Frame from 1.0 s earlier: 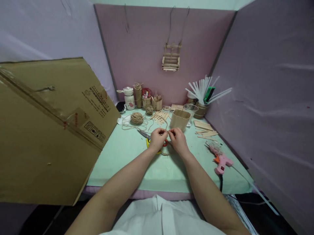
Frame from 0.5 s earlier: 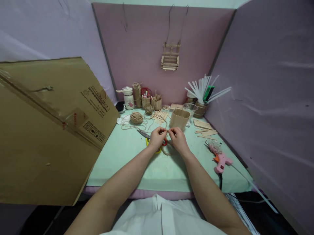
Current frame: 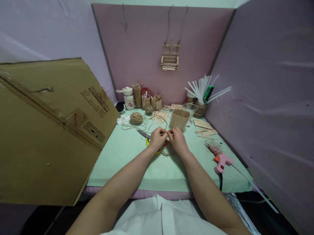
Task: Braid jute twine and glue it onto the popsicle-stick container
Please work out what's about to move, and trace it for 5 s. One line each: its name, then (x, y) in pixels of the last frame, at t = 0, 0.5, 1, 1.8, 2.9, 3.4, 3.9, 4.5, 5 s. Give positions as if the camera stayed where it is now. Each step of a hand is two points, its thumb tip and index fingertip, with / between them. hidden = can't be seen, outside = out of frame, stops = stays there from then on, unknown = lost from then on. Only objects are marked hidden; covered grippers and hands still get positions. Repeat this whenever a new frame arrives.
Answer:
left hand: (166, 133)/(166, 134) (167, 132)/(165, 127) (167, 130)/(161, 126) (168, 131)/(165, 131) (172, 135)/(172, 139) (169, 129)/(169, 131) (170, 130)/(170, 133) (168, 133)/(168, 133) (171, 131)/(169, 130)
right hand: (169, 132)/(168, 134) (169, 131)/(168, 134) (169, 132)/(167, 133) (168, 132)/(168, 134) (174, 128)/(175, 131) (170, 131)/(168, 131) (172, 129)/(170, 126) (169, 131)/(170, 132) (170, 129)/(170, 131)

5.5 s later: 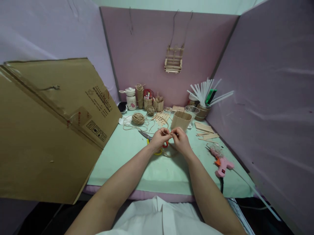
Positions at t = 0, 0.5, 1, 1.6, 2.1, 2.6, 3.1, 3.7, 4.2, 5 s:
left hand: (174, 135)/(169, 134) (173, 134)/(169, 134) (169, 134)/(168, 134) (172, 134)/(172, 133) (177, 138)/(175, 139) (171, 132)/(171, 134) stops

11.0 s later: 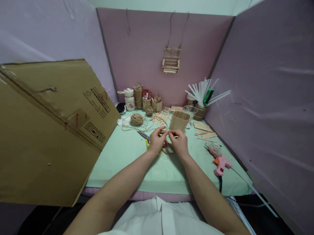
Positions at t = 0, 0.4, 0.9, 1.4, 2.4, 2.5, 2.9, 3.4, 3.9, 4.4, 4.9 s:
braided jute twine: (168, 133) (168, 134) (168, 134) (168, 133) (175, 138) (174, 137) (171, 136) (170, 134) (170, 134) (168, 132) (163, 134)
left hand: (167, 132)/(166, 127) (168, 132)/(165, 128) (169, 132)/(164, 130) (168, 131)/(164, 130) (174, 138)/(175, 142) (174, 137)/(175, 140) (172, 134)/(173, 135) (171, 133)/(171, 135) (172, 135)/(173, 134) (169, 134)/(170, 131) (161, 125)/(160, 124)
right hand: (170, 132)/(168, 133) (170, 133)/(169, 135) (168, 132)/(168, 134) (168, 132)/(169, 133) (177, 129)/(178, 131) (177, 128)/(178, 131) (173, 129)/(173, 130) (171, 131)/(172, 132) (171, 130)/(171, 131) (173, 129)/(171, 129) (166, 134)/(165, 136)

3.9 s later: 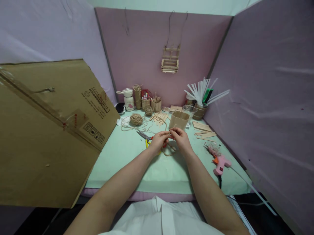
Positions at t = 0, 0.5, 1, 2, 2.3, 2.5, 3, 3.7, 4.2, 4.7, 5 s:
braided jute twine: (170, 134) (168, 132) (163, 134) (163, 133) (165, 133) (167, 132) (171, 137) (166, 132) (170, 133) stops
left hand: (171, 135)/(173, 134) (168, 133)/(170, 131) (160, 125)/(160, 124) (163, 127)/(163, 126) (166, 127)/(166, 127) (168, 130)/(169, 130) (171, 135)/(172, 138) (165, 132)/(167, 133) (168, 135)/(170, 135) stops
right hand: (171, 130)/(170, 131) (172, 129)/(170, 129) (165, 134)/(165, 136) (166, 135)/(164, 136) (169, 134)/(166, 132) (171, 129)/(167, 131) (171, 129)/(172, 132) (169, 131)/(166, 132) (172, 130)/(171, 132) stops

